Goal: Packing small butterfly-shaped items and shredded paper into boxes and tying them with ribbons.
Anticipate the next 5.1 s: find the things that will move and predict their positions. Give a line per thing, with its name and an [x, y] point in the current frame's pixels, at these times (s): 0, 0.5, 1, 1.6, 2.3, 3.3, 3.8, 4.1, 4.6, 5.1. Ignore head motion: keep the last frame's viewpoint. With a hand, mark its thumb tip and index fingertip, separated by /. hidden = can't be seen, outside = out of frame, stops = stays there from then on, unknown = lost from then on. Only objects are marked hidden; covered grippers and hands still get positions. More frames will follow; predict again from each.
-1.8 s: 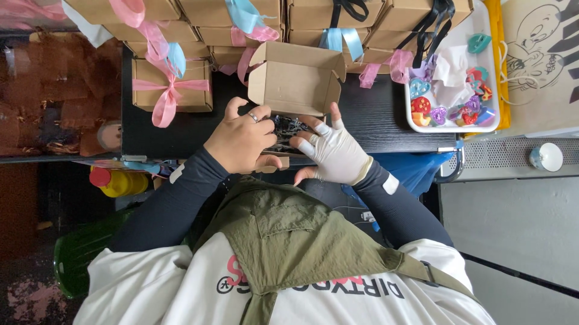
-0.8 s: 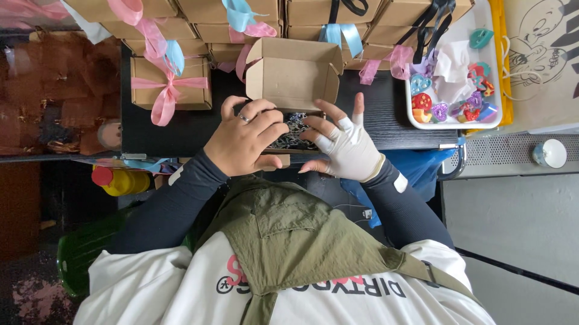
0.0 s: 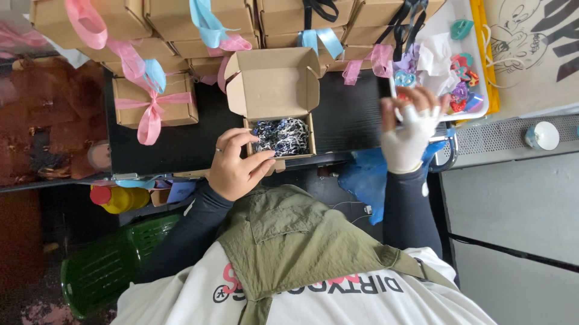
white tissue: [435, 63] [425, 61] [438, 59] hidden hidden [320, 168] [303, 180] [304, 169] [312, 193] [319, 212]
glittery purple heart: [424, 104] [424, 104] [424, 104] [424, 104] [426, 111] [321, 187] [311, 189] [311, 189] [311, 189] [317, 199]
left hand: [273, 162]/[271, 151] [278, 163]/[267, 133] [277, 162]/[265, 131] [275, 160]/[263, 129] [276, 160]/[264, 129] [310, 195]/[320, 154] [302, 195]/[297, 135] [301, 184]/[301, 150] [310, 195]/[315, 172] [304, 214]/[323, 188]
right hand: [384, 105]/[387, 102] [434, 78]/[436, 57] [442, 73]/[448, 69] [417, 113]/[427, 89] [423, 106]/[429, 100] [314, 174]/[314, 160] [311, 197]/[304, 174] [304, 183]/[309, 177] [331, 182]/[310, 153] [318, 210]/[298, 195]

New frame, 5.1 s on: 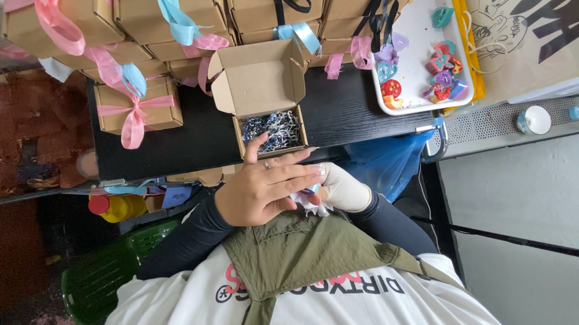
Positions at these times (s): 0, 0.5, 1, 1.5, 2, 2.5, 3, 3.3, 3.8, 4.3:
white tissue: [312, 201] [349, 174] [392, 101] [402, 90] [335, 184] [303, 157] [287, 166] [295, 166] [300, 197] [314, 215]
glittery purple heart: [310, 190] [264, 164] [217, 140] [221, 136] [218, 143] stops
speckled light blue heart: [386, 71] [386, 71] [386, 71] [397, 63] [304, 169] [298, 189] [288, 187] [270, 166] [303, 185] [301, 192]
left hand: [298, 205]/[315, 177] [270, 177]/[268, 148] [223, 148]/[210, 134] [227, 146]/[210, 127] [288, 191]/[286, 151] [296, 200]/[294, 146] [288, 196]/[282, 146] [284, 184]/[275, 145] [310, 197]/[313, 167] [303, 207]/[311, 178]
right hand: [313, 200]/[293, 187] [340, 167]/[346, 172] [394, 68]/[411, 55] [401, 66]/[411, 58] [321, 159]/[317, 139] [322, 171]/[304, 137] [294, 195]/[291, 173] [291, 190]/[290, 183] [327, 180]/[290, 155] [319, 194]/[295, 192]

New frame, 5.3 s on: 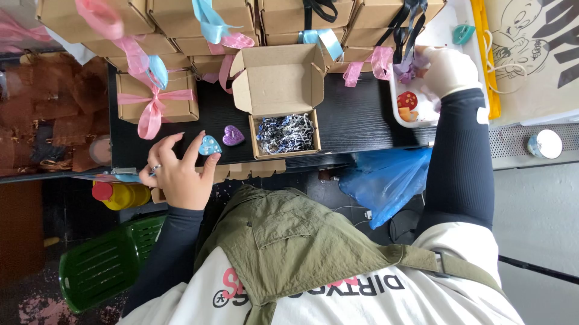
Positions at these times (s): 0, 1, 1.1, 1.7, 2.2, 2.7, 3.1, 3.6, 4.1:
white tissue: hidden hidden hidden [312, 181] [310, 194] [315, 211] [328, 227] [327, 223] [502, 65]
pale lavender heart: [421, 60] [314, 208] [312, 203] [297, 187] [290, 189] [314, 197] [318, 207] [300, 203] [206, 162]
left hand: [219, 152]/[202, 135] [307, 209]/[323, 189] [303, 208]/[321, 189] [305, 207]/[296, 174] [308, 204]/[287, 174] [318, 202]/[315, 181] [310, 218]/[320, 189] [305, 218]/[305, 188] [220, 172]/[204, 152]
right hand: [430, 82]/[418, 49] [318, 205]/[297, 191] [321, 208]/[306, 181] [308, 187]/[304, 177] [318, 212]/[308, 208] [319, 206]/[295, 167] [330, 209]/[303, 199] [312, 212]/[315, 220] [465, 92]/[492, 75]

